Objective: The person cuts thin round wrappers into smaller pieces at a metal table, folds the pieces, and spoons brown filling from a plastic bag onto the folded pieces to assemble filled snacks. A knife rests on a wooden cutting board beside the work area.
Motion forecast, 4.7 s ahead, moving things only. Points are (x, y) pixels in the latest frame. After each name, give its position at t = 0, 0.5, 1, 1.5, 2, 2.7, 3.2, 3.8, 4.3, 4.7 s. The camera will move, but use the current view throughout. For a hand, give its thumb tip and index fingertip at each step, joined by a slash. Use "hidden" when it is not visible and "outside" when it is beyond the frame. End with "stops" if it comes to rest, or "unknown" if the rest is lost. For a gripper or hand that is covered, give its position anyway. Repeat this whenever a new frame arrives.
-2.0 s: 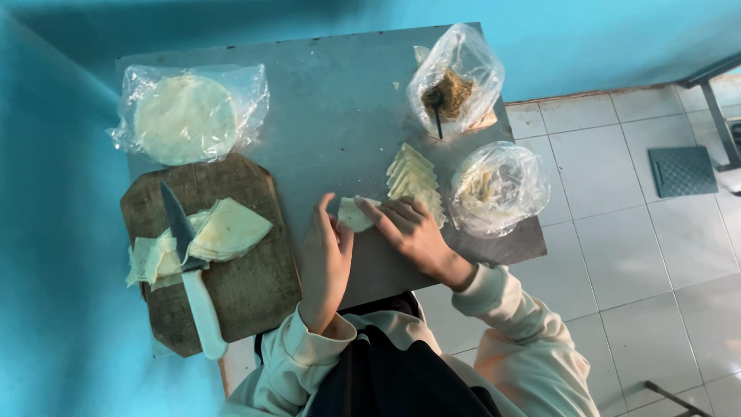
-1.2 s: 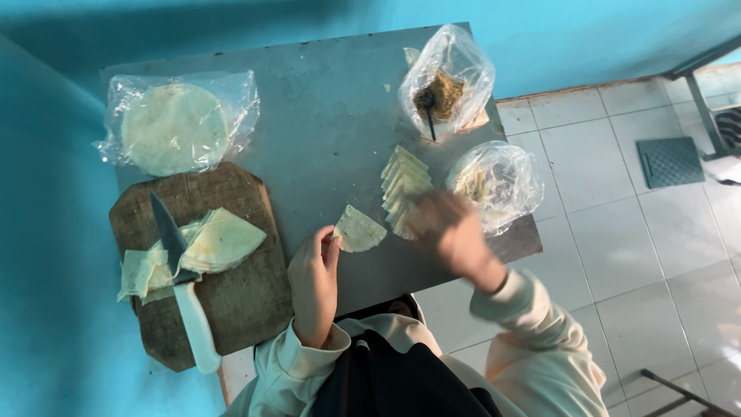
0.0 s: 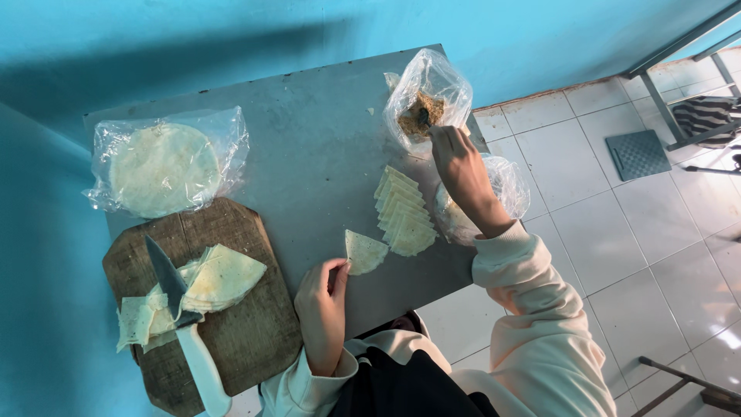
small black spoon: (427, 123) (414, 124) (416, 120) (439, 146) (387, 249) (380, 249) (380, 257) (378, 261) (374, 267) (370, 268)
right hand: (434, 148)/(433, 133) (425, 143)/(422, 130) (437, 128)/(429, 119) (475, 161)/(466, 153) (426, 242)/(416, 241) (401, 243)/(391, 236) (403, 266)/(398, 256) (400, 280)/(395, 266) (389, 293)/(386, 282) (387, 297)/(379, 282)

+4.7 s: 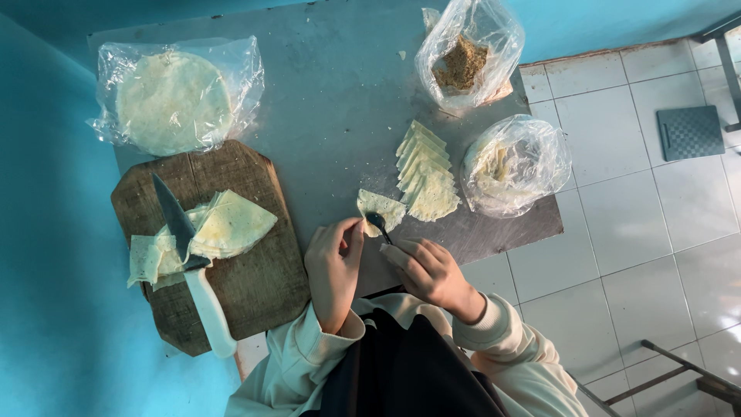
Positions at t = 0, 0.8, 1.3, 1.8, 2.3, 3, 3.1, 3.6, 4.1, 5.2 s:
small black spoon: (382, 228) (389, 224) (387, 227) (489, 91) (453, 92) stops
right hand: (396, 259)/(391, 244) (406, 252)/(402, 241) (407, 255)/(406, 245) (505, 119)/(509, 94) (421, 195)/(416, 175) (404, 209)/(406, 199) (403, 208)/(407, 197) (393, 219)/(400, 200) (386, 223)/(391, 209) (383, 218)/(386, 203)

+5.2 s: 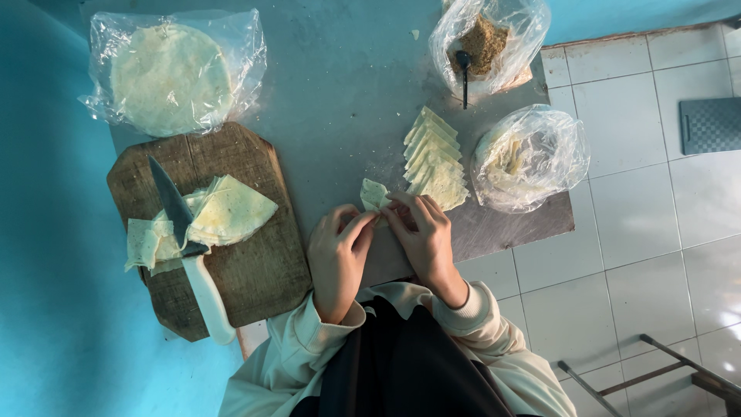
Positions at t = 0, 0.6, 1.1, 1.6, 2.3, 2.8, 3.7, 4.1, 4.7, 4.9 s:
left hand: (371, 225)/(372, 212) (363, 242)/(377, 212) (371, 240)/(381, 216) (378, 228)/(381, 215) (385, 229)/(381, 220) (384, 222)/(377, 216) (377, 227)/(377, 221) (378, 226)/(376, 221) (381, 218)/(375, 210) (386, 223)/(375, 212)
right hand: (387, 211)/(391, 195) (403, 220)/(399, 205) (406, 239)/(395, 219) (399, 237)/(396, 222) (402, 225)/(393, 213) (397, 220)/(391, 210) (412, 234)/(390, 213) (413, 233)/(388, 213) (408, 228)/(389, 206) (402, 219)/(390, 207)

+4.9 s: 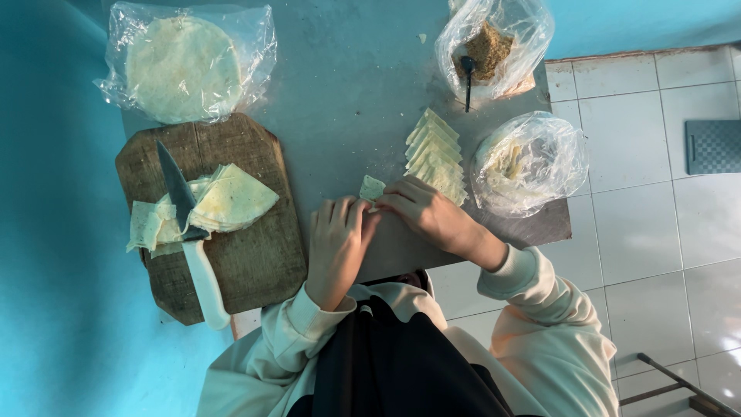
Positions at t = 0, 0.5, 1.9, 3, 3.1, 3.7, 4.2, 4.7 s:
left hand: (377, 218)/(367, 206) (371, 210)/(360, 205) (368, 212)/(365, 209) (370, 209)/(362, 199) (368, 206)/(362, 197) (367, 206)/(365, 200) (368, 201)/(365, 195) (367, 201)/(361, 192)
right hand: (393, 214)/(381, 202) (386, 208)/(379, 198) (397, 212)/(381, 195) (387, 202)/(374, 190) (394, 204)/(376, 190) (384, 204)/(375, 192) (392, 204)/(377, 188) (383, 197)/(377, 185)

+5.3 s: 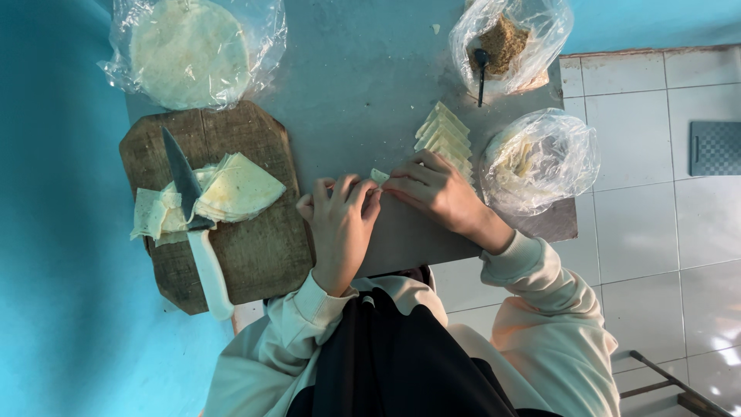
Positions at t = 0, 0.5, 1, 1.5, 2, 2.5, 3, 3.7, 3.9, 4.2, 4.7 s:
left hand: (378, 196)/(372, 189) (376, 196)/(370, 187) (372, 192)/(367, 183) (376, 190)/(367, 176) (373, 187)/(371, 178) (376, 186)/(371, 176) (373, 186)/(369, 177) (375, 182)/(370, 175) (376, 181)/(370, 176) (372, 182)/(369, 174) (370, 182)/(367, 169)
right hand: (394, 195)/(386, 182) (387, 195)/(383, 179) (396, 192)/(381, 176) (396, 193)/(383, 178) (391, 183)/(386, 167) (396, 186)/(386, 176) (391, 184)/(385, 174) (397, 181)/(384, 171) (391, 179)/(384, 168) (388, 177)/(382, 164) (391, 176)/(380, 163)

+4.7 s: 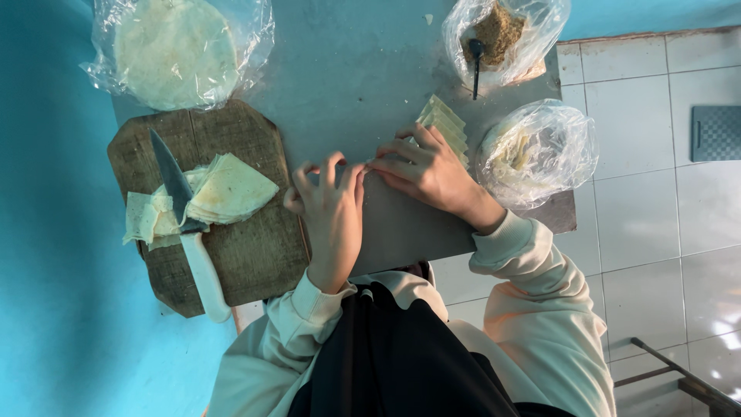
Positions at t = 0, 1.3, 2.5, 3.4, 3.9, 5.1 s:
triangular wrapper piece: hidden hidden (456, 192) (456, 192) (447, 185) (459, 177)
left hand: (362, 181)/(358, 167) (363, 179)/(352, 169) (421, 222)/(429, 211) (426, 207)/(430, 183) (430, 208)/(434, 187) (441, 185)/(445, 161)
right hand: (383, 174)/(371, 161) (395, 181)/(378, 139) (435, 230)/(421, 222) (461, 287)/(447, 275) (461, 195)/(466, 176) (468, 184)/(475, 177)

